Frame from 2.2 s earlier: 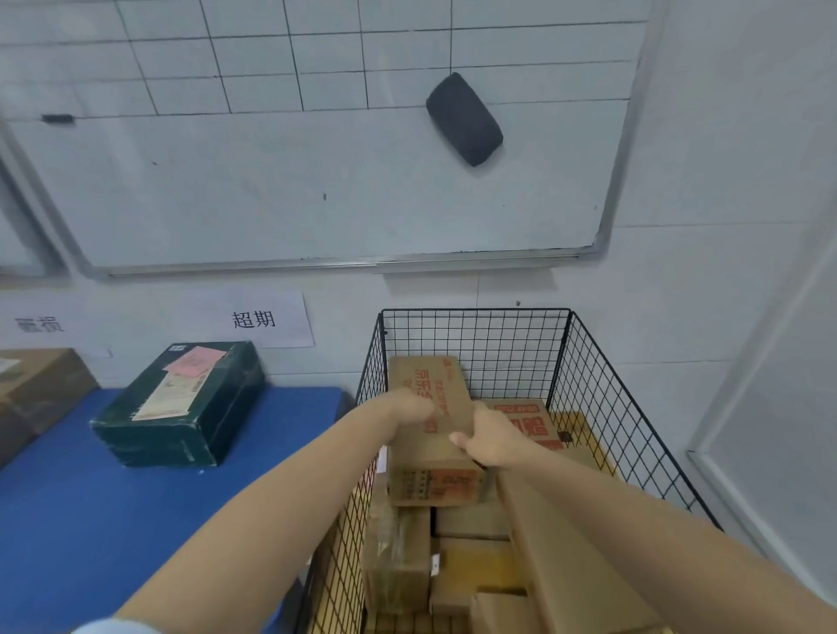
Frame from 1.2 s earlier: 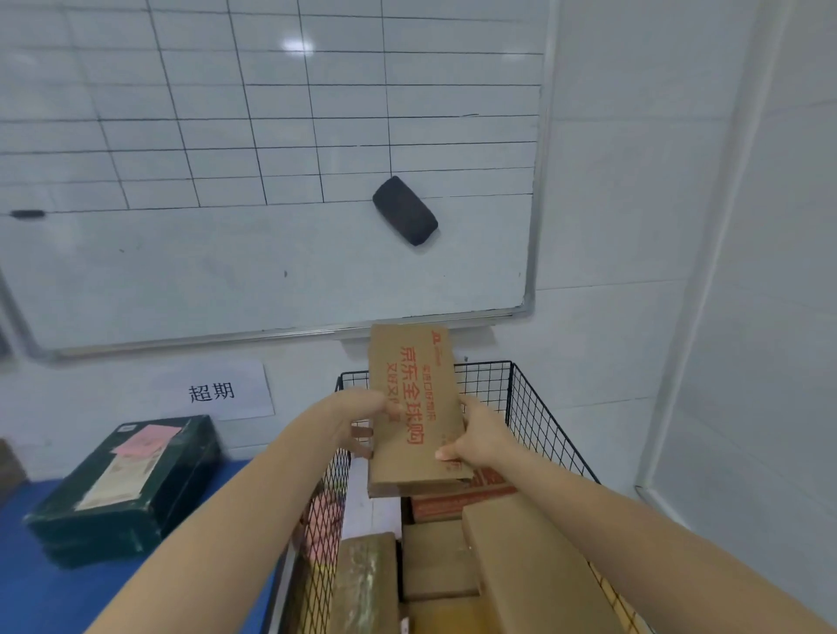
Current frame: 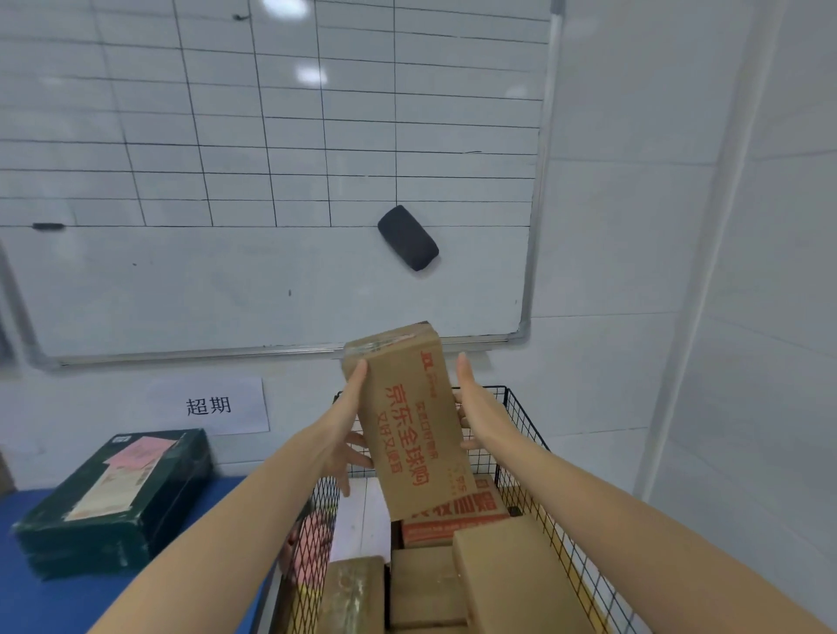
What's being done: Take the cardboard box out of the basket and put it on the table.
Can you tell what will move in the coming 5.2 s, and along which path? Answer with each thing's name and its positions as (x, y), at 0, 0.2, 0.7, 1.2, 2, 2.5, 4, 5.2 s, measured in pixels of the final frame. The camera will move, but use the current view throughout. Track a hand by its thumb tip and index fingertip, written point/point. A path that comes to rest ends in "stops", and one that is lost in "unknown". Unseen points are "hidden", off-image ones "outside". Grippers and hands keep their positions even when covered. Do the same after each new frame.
large cardboard box with red lettering and pink note: (409, 421) (407, 415) (419, 428) (415, 452) (420, 449) (410, 454) (437, 437) (367, 359)
left hand: (361, 358)/(368, 401) (354, 349)/(382, 383) (379, 429)/(379, 411) (386, 440)/(376, 421) (388, 452)/(359, 434) (364, 394)/(329, 380) (375, 432)/(356, 415) (283, 356)/(272, 339)
right hand: (459, 349)/(436, 391) (461, 344)/(436, 419) (457, 394)/(454, 412) (440, 449)/(451, 446) (432, 467)/(450, 435) (446, 481)/(442, 419) (495, 404)/(524, 394) (425, 350)/(454, 339)

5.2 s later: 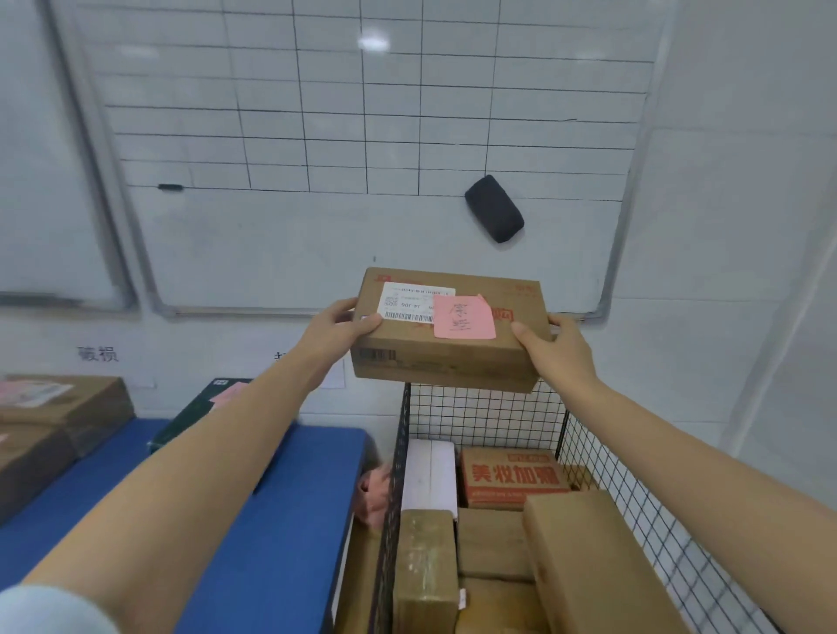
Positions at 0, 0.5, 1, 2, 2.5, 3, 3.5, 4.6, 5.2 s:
large cardboard box with red lettering and pink note: (449, 327) (357, 349) (245, 411) (177, 524) (195, 516) stops
medium cardboard box with white label and pink note: (599, 566) (599, 566) (599, 566) (599, 566) (599, 566) (599, 566) (599, 566) (572, 527) (511, 430)
left hand: (382, 316)/(368, 300) (273, 341)/(274, 318) (160, 419)/(137, 403) (101, 512)/(97, 500) (120, 499)/(119, 489) (153, 435)/(154, 414) (387, 379)/(387, 365) (545, 445)/(527, 449) (506, 388)/(481, 396)
right hand: (517, 319)/(543, 311) (419, 336)/(446, 324) (311, 396)/(353, 367) (181, 517)/(249, 475) (201, 509)/(260, 476) (233, 459)/(279, 420) (472, 408)/(504, 369) (568, 476)/(586, 445) (533, 391)/(555, 415)

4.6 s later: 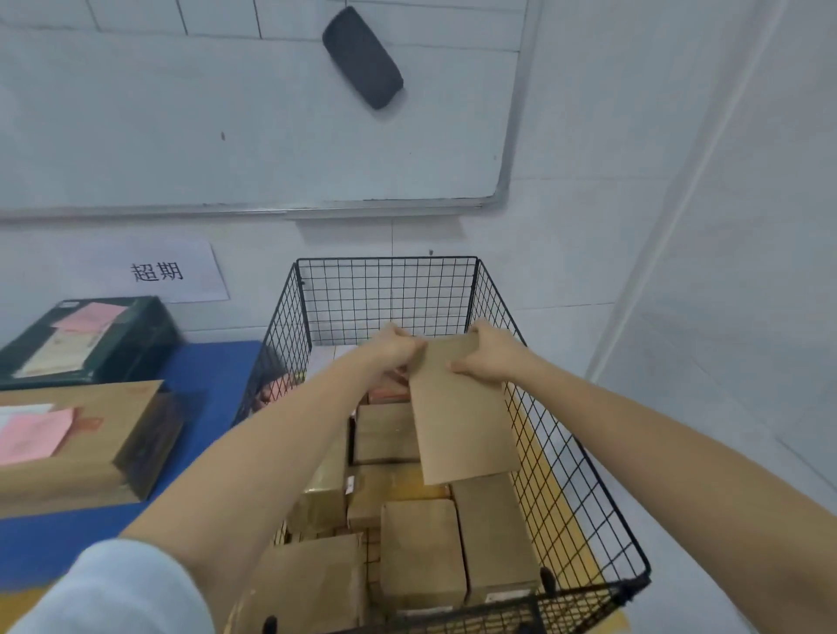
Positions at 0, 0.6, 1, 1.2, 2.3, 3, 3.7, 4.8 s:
medium cardboard box with white label and pink note: (460, 408) (395, 323) (399, 283) (401, 286) (394, 303) (410, 302) (315, 240) (151, 269)
left hand: (425, 336)/(411, 341) (377, 280)/(356, 292) (371, 306)/(361, 294) (370, 305)/(360, 295) (364, 298)/(337, 275) (409, 325)/(375, 291) (296, 257)/(257, 224) (123, 282)/(86, 256)
right hand: (446, 363)/(471, 332) (402, 280)/(434, 305) (411, 330)/(442, 291) (416, 325)/(448, 283) (433, 302)/(482, 285) (438, 302)/(445, 307) (403, 273)/(425, 275) (303, 265)/(331, 263)

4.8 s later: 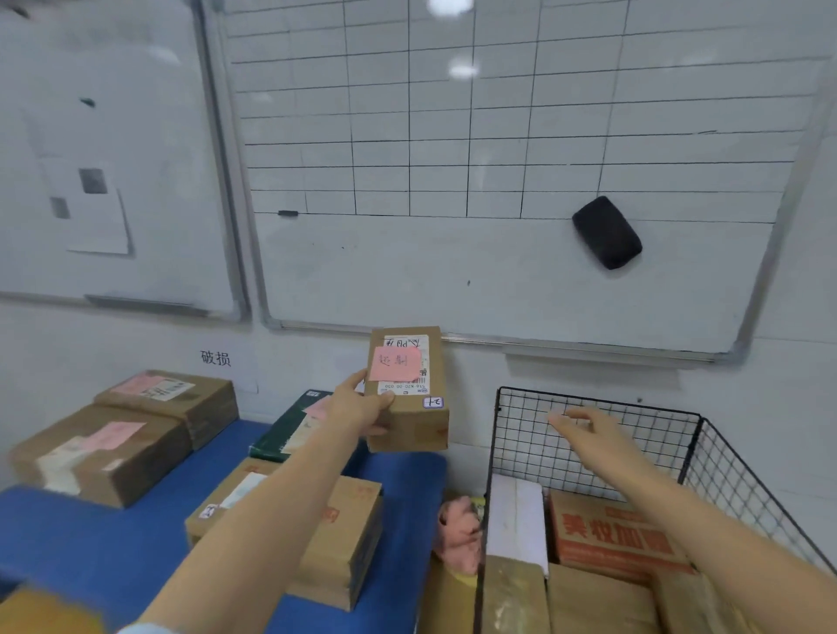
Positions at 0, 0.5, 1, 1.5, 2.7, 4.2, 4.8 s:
medium cardboard box with white label and pink note: (407, 387) (389, 408) (390, 423) (385, 423) (383, 442) (389, 451) (389, 451)
small taped cardboard box with pink note: (697, 605) (697, 605) (697, 605) (697, 605) (697, 605) (697, 605) outside
left hand: (391, 396)/(366, 370) (372, 412)/(362, 384) (372, 425)/(366, 397) (367, 424)/(361, 398) (372, 445)/(364, 432) outside/(639, 576) outside
right hand: (547, 410)/(562, 408) (426, 401)/(451, 392) (413, 408)/(444, 402) (409, 424)/(441, 418) (395, 459)/(413, 448) (709, 604)/(699, 616) (678, 614)/(727, 595)

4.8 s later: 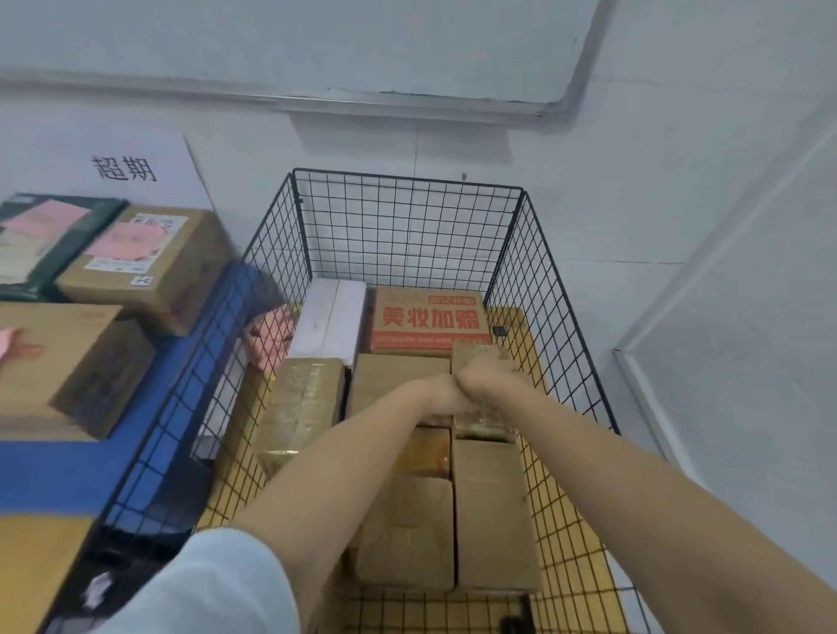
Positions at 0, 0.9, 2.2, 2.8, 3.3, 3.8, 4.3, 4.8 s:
small taped cardboard box with pink note: (481, 392) (483, 390) (409, 258) (374, 255) (394, 267) (403, 286) (396, 278) (394, 260)
left hand: (476, 414)/(473, 408) (460, 398)/(470, 394) (384, 257)/(371, 233) (405, 247)/(333, 236) (374, 248)/(372, 244) (381, 269)/(332, 262) (370, 277)/(350, 229) (381, 262)/(340, 236)
right hand: (462, 376)/(508, 354) (469, 348)/(504, 351) (429, 256)/(449, 246) (394, 261)/(410, 227) (390, 286)/(462, 251) (394, 288)/(462, 255) (390, 310)/(463, 243) (388, 298)/(422, 282)

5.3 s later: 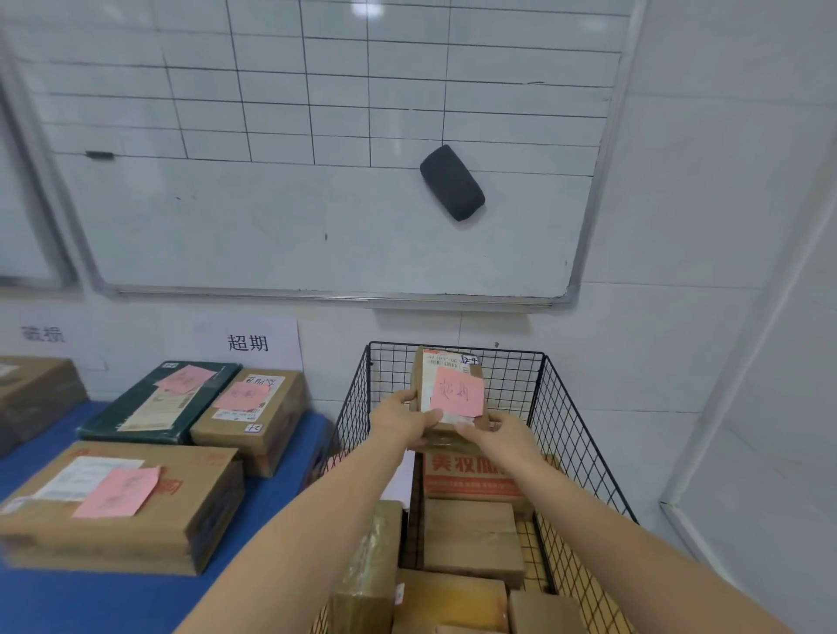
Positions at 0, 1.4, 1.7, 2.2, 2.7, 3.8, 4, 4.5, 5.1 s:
small taped cardboard box with pink note: (449, 396) (231, 347) (212, 354) (233, 370) (237, 373) (169, 360) stops
left hand: (443, 417)/(417, 394) (138, 338)/(141, 347) (102, 341)/(91, 346) (120, 351)/(125, 353) (124, 349)/(127, 351) (389, 383)/(388, 366) (429, 435)/(419, 414) (453, 472)/(445, 459) (456, 480)/(430, 461)
right hand: (454, 423)/(474, 411) (249, 373)/(283, 336) (165, 372)/(211, 337) (127, 369)/(158, 339) (133, 374)/(166, 339) (441, 410)/(460, 374) (499, 447)/(519, 417) (505, 479)/(517, 465) (492, 482)/(522, 459)

